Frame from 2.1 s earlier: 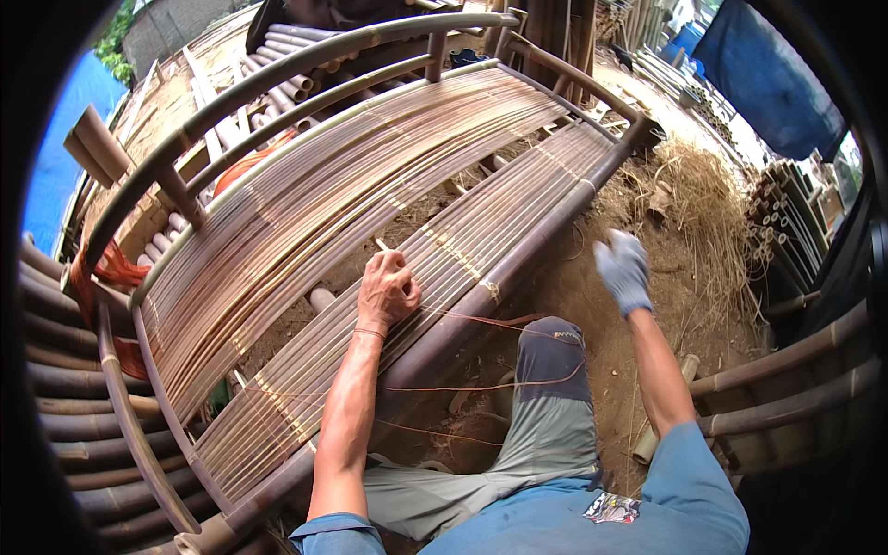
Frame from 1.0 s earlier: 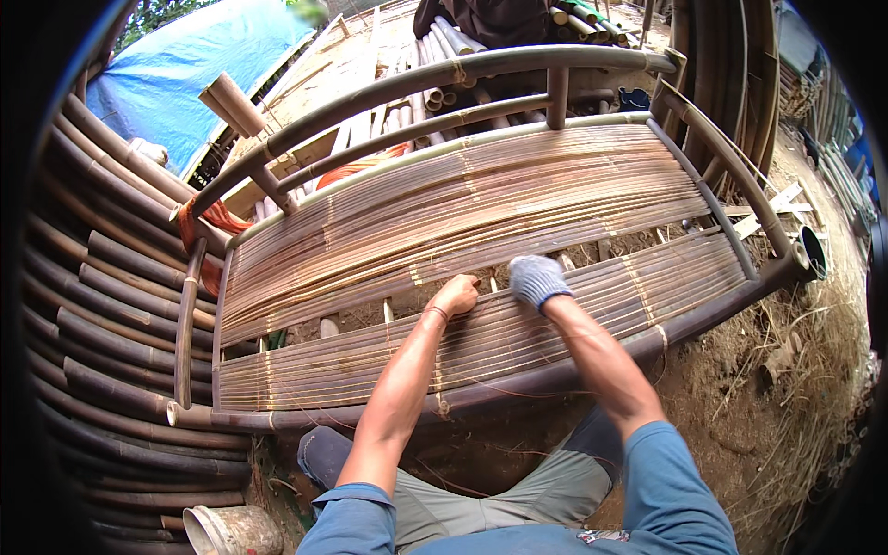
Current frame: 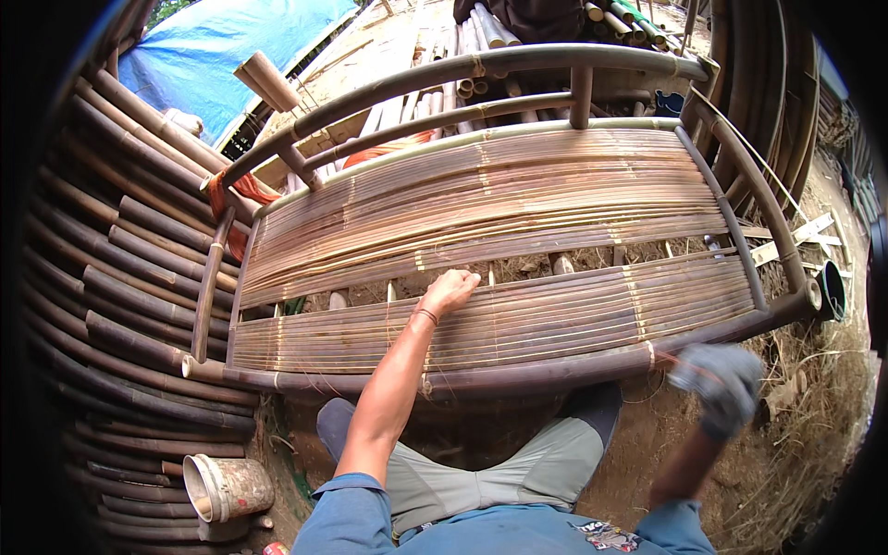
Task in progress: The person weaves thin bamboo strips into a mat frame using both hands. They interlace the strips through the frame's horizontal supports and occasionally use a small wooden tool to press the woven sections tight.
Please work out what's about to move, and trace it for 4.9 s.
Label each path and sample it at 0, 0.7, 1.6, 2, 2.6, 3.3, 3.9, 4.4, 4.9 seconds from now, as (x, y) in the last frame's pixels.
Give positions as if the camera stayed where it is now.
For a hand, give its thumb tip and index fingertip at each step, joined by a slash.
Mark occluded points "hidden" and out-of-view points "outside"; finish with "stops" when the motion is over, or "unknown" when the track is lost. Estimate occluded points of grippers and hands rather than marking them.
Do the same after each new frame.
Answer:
thin orange binding cord: (569, 322) (533, 316) (538, 279) (535, 313) (564, 341) (503, 324) stops
thin orange binding cord: hidden hidden hidden hidden hidden (684, 337) (675, 260) (645, 266) (653, 259)
left hand: (480, 277)/(474, 287) (492, 291)/(488, 298) (497, 287)/(499, 296) (492, 289)/(493, 292) (498, 285)/(484, 288) (675, 336)/(698, 299) (656, 265)/(640, 274) (636, 259)/(627, 261) (650, 258)/(647, 261)
right hand: (697, 376)/(689, 383) (544, 317)/(561, 288) (552, 269)/(569, 281) (550, 346)/(556, 344) (666, 382)/(673, 384) (690, 359)/(690, 357) (698, 245)/(698, 252) (662, 259)/(659, 259) (661, 259)/(660, 253)

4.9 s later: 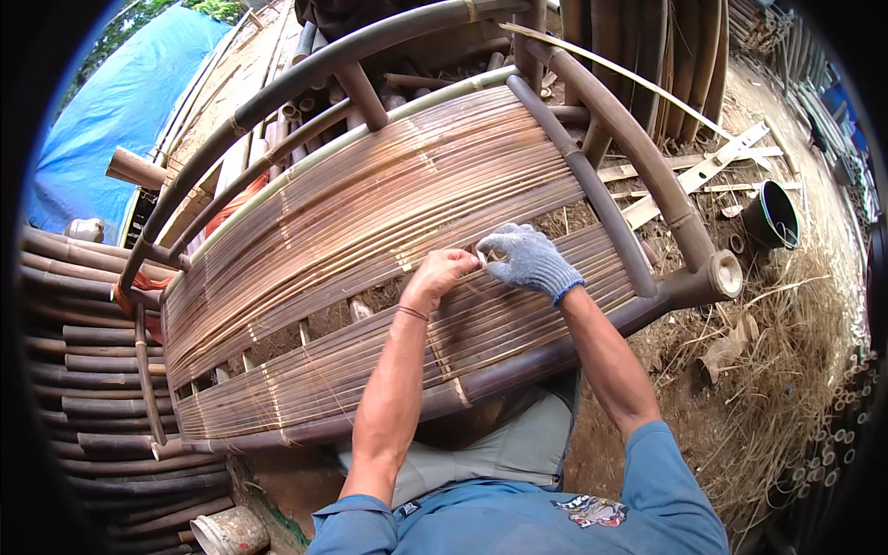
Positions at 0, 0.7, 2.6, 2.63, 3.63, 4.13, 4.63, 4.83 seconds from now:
thin orange binding cord: (481, 262) (609, 301) (522, 298) (523, 297) hidden hidden (670, 245) (628, 274)
long thin bamboo strip: hidden hidden hidden hidden (311, 337) (361, 311) (374, 304) (374, 304)
left hand: (477, 262)/(478, 264) (483, 260)/(475, 275) (488, 270)/(484, 277) (487, 269)/(482, 274) (431, 276)/(417, 285) (430, 288)/(420, 287) (538, 276)/(537, 272) (594, 281)/(585, 279)
right hand: (488, 263)/(491, 252) (817, 405)/(820, 390) (564, 337)/(570, 337) (566, 336)/(572, 336) (535, 211)/(541, 214) (575, 216)/(566, 224) (804, 247)/(806, 226) (651, 270)/(676, 195)

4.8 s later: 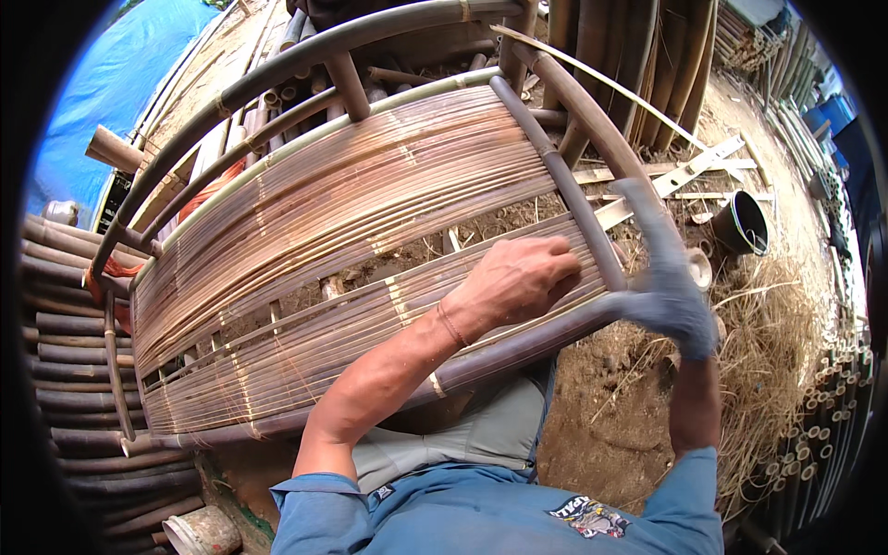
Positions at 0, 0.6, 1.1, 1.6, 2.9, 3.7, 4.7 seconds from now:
thin orange binding cord: (295, 366) (295, 366) (295, 366) (295, 366) (295, 366) hidden (298, 323)
thin orange binding cord: (597, 266) (465, 256) (450, 247) (569, 274) (474, 262) (504, 284) hidden
long thin bamboo strip: (347, 294) (347, 294) (347, 294) (347, 294) (342, 296) (357, 290) (281, 319)
left hand: (565, 272)/(555, 270) (441, 251)/(443, 256) (439, 244)/(439, 249) (437, 230)/(432, 248) (456, 255)/(452, 259) (466, 253)/(463, 256) (251, 319)/(253, 316)
right hand: (619, 262)/(645, 194) (482, 238)/(489, 241) (468, 236)/(467, 226) (740, 331)/(739, 307) (495, 245)/(498, 264) (544, 319)/(550, 314) (315, 375)/(315, 375)

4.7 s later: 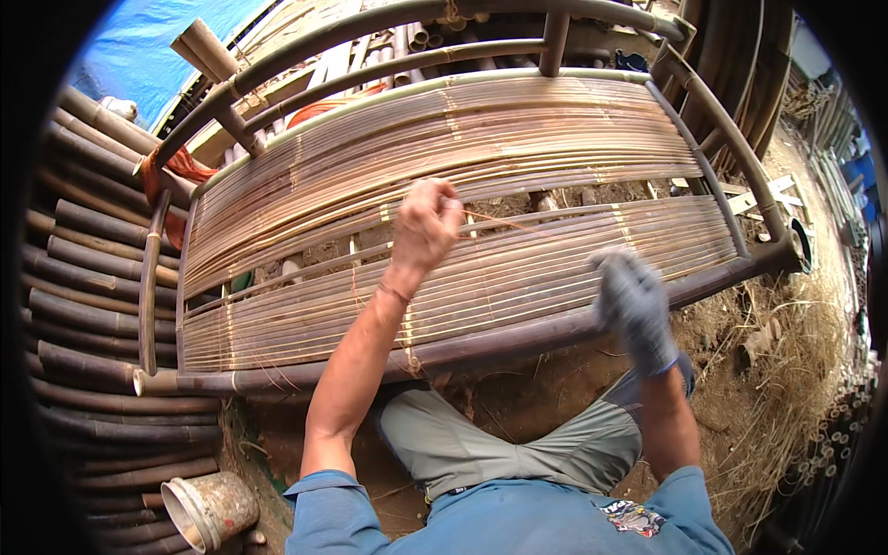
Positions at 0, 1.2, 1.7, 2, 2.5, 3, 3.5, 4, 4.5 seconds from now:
thin orange binding cord: (520, 226) (470, 221) (566, 300) (518, 258) (500, 267) (481, 258) (491, 196) (501, 258) (481, 271)
thin orange binding cord: (355, 294) hidden hidden hidden hidden hidden hidden hidden (523, 278)
long thin bamboo strip: (479, 226) (479, 226) (479, 226) (478, 233) (472, 253) (480, 270) (484, 271) (479, 265) (481, 262)
left hand: (456, 210)/(459, 208) (466, 214)/(470, 220) (463, 204)/(458, 221) (471, 233)/(462, 246) (464, 257)/(459, 268) (470, 275)/(467, 270) (474, 273)/(475, 280) (470, 270)/(470, 275) (391, 269)/(404, 258)
right hand: (601, 259)/(587, 264) (471, 228)/(470, 216) (809, 458)/(798, 467) (799, 439)/(811, 419) (594, 286)/(594, 254) (493, 273)/(503, 284) (524, 190)/(522, 211) (535, 306)/(540, 310) (683, 323)/(674, 326)

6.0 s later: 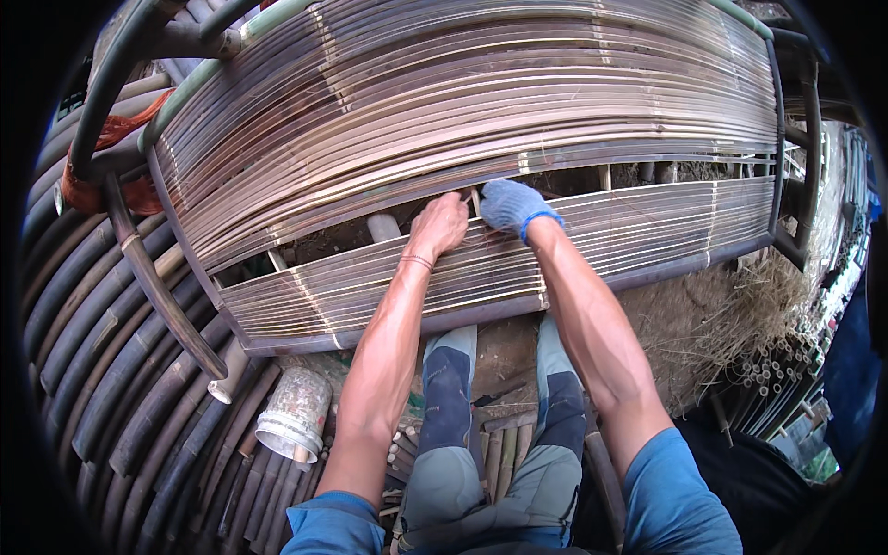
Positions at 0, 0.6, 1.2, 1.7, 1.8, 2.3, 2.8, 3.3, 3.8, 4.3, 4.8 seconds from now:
thin orange binding cord: (472, 203) (473, 213) (519, 292) (492, 232) (486, 233) (491, 227) (485, 238) (507, 206) (512, 253) hidden hidden
long thin bamboo strip: (590, 196) (590, 196) (596, 194) (594, 192) (593, 194) (592, 193) (593, 193) (597, 190) (599, 193) (478, 213) (478, 213)
left hand: (463, 202)/(456, 209) (470, 238)/(471, 235) (466, 216)/(459, 219) (468, 225)/(464, 212) (468, 228)/(464, 212) (468, 229)/(468, 218) (471, 229)/(471, 218) (475, 230)/(472, 222) (476, 229)/(474, 220) (357, 325)/(369, 302) (352, 323)/(355, 313)
right hand: (482, 204)/(486, 208) (536, 328)/(540, 298) (640, 467)/(644, 468) (496, 251)/(513, 240) (491, 246)/(503, 245) (494, 244)/(509, 232) (492, 274)/(499, 264) (550, 211)/(546, 219) (544, 291)/(547, 293) (675, 360)/(677, 360) (514, 389)/(519, 373)

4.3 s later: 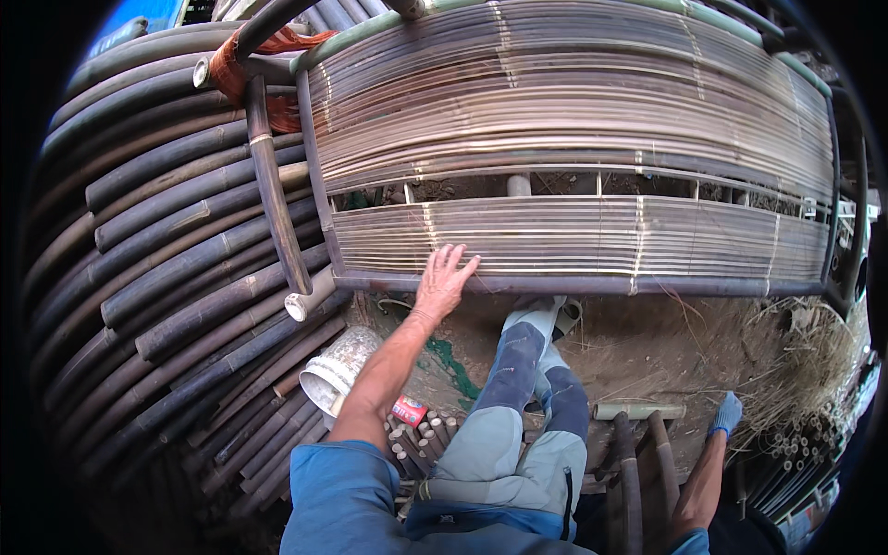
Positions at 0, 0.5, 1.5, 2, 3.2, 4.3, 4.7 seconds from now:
thin orange binding cord: hidden (514, 311) (400, 198) (393, 199) (416, 216) (427, 237) hidden
long thin bamboo strip: (597, 197) (597, 197) (597, 197) (597, 197) (586, 199) (559, 190) (557, 186)
left hand: (457, 276)/(475, 257) (451, 276)/(455, 268) (377, 215)/(376, 214) (390, 211)/(393, 213) (407, 213)/(407, 217) (407, 217)/(410, 216) (368, 209)/(363, 191)
right hand: (722, 385)/(723, 387) (582, 374)/(589, 359) (442, 203)/(449, 209) (423, 206)/(424, 184) (419, 226)/(431, 223) (432, 268)/(438, 267) (491, 167)/(482, 178)

